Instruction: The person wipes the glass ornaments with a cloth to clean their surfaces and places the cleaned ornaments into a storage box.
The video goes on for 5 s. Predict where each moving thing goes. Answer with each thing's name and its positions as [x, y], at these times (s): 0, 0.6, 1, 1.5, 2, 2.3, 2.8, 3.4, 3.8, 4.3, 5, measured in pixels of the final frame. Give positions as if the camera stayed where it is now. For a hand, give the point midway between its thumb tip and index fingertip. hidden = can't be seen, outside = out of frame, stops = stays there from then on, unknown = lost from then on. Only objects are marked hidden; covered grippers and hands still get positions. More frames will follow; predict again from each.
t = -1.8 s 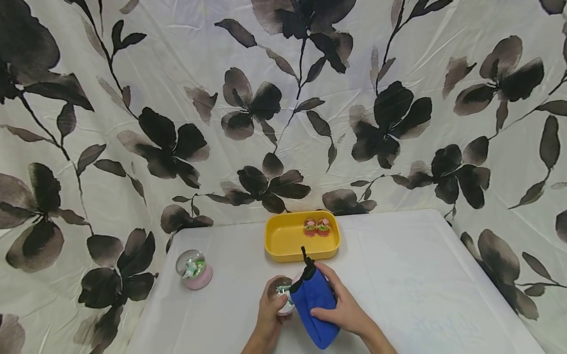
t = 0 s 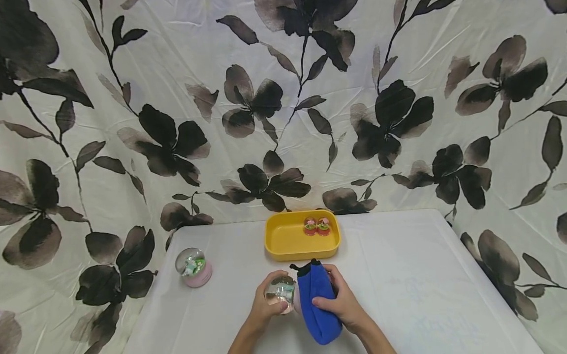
glass snow globe with pink base: [290, 296] [290, 293] [289, 292] [291, 294] [294, 295] [291, 291] [294, 283] [286, 280] [281, 269] [279, 247] [287, 223]
blue cloth with black trim: [318, 301] [319, 302] [317, 306] [314, 301] [320, 297] [323, 297] [322, 297] [321, 297] [325, 301] [330, 308] [333, 312]
left hand: [282, 286] [286, 288] [284, 284] [287, 287] [288, 290] [280, 281] [285, 279] [275, 274] [267, 260] [272, 235] [281, 213]
right hand: [305, 279] [306, 281] [304, 284] [299, 276] [304, 275] [310, 277] [318, 275] [312, 274] [316, 279] [320, 285] [321, 289]

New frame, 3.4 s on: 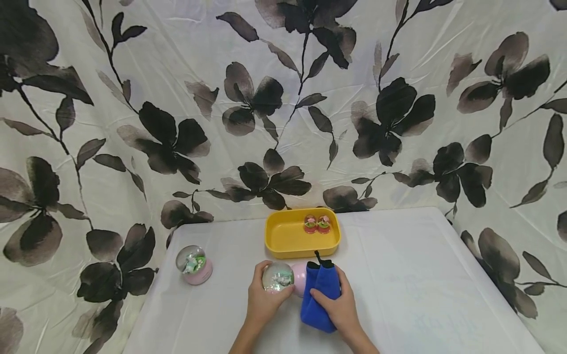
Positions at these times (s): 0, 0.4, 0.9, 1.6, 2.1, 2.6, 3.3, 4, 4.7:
glass snow globe with pink base: [286, 278] [282, 267] [279, 245] [287, 221] [306, 225] [314, 227] [317, 228] [317, 231] [317, 233]
blue cloth with black trim: [322, 295] [325, 299] [330, 305] [333, 310] [337, 311] stops
left hand: [275, 272] [268, 258] [273, 233] [282, 211] [299, 216] [308, 218] [311, 222] [313, 225] [282, 212]
right hand: [312, 272] [316, 277] [320, 283] [321, 287] [326, 288] stops

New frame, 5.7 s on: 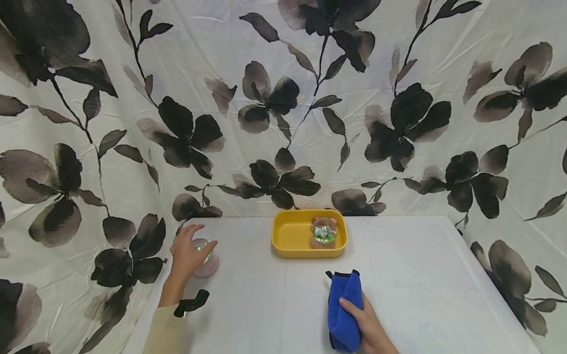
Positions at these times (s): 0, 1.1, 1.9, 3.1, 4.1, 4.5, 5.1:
glass snow globe with pink base: [204, 259] [201, 258] [201, 259] [210, 253] [266, 276] [285, 280] [301, 291]
blue cloth with black trim: [345, 311] [346, 313] [347, 310] [340, 309] [338, 306] [332, 306] [323, 305]
left hand: [203, 232] [195, 262] [200, 260] [199, 252] [252, 269] [271, 275] [289, 284]

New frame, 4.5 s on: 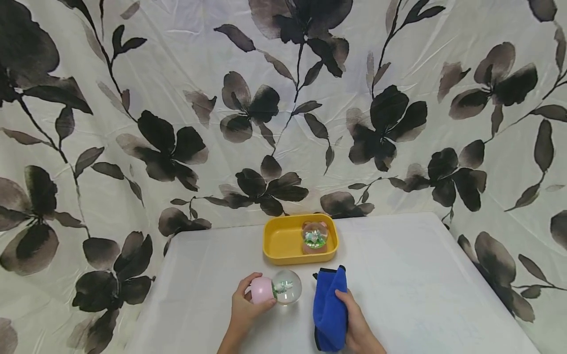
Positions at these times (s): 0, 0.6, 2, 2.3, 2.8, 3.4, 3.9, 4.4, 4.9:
glass snow globe with pink base: [276, 288] [293, 298] [288, 295] [287, 302] [291, 298] [292, 292] [294, 293] [289, 294] [284, 302]
blue cloth with black trim: [325, 311] [316, 310] [312, 314] [316, 317] [315, 303] [315, 301] [318, 302] [313, 304] [311, 316]
left hand: [262, 284] [281, 292] [281, 292] [281, 297] [274, 289] [276, 284] [280, 287] [281, 289] [277, 298]

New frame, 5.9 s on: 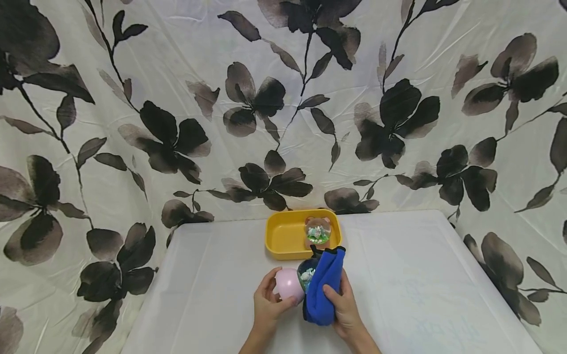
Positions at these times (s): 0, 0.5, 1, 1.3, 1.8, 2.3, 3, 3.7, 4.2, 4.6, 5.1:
glass snow globe with pink base: [297, 281] [299, 280] [296, 288] [291, 296] [290, 304] [291, 289] [299, 277] [294, 275] [296, 274] [300, 272] [305, 275]
blue cloth with black trim: [323, 285] [321, 285] [319, 293] [318, 302] [319, 314] [321, 289] [323, 282] [320, 293] [318, 296] [317, 296] [317, 303]
left hand: [281, 279] [288, 283] [288, 288] [285, 292] [279, 297] [275, 281] [287, 278] [283, 271] [286, 271] [289, 274] [294, 275]
right hand: [318, 267] [317, 267] [310, 274] [304, 283] [301, 293] [310, 270] [318, 264] [315, 272] [319, 273] [314, 276] [314, 279]

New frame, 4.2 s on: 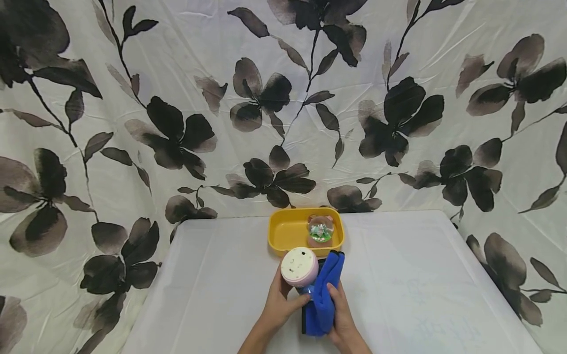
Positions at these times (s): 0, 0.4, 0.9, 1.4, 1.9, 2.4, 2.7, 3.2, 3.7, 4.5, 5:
glass snow globe with pink base: [301, 272] [304, 270] [309, 273] [297, 272] [294, 279] [298, 282] [297, 280] [295, 282] [293, 282] [290, 284] [291, 279]
blue cloth with black trim: [322, 294] [322, 295] [322, 301] [328, 292] [326, 285] [327, 290] [325, 290] [322, 289] [317, 295] [322, 288] [318, 280]
left hand: [291, 269] [294, 272] [299, 273] [283, 273] [284, 276] [289, 275] [287, 274] [284, 275] [288, 277] [278, 271] [278, 269]
right hand: [323, 271] [319, 274] [318, 277] [327, 273] [318, 267] [313, 268] [317, 267] [319, 264] [301, 271] [312, 265] [312, 263]

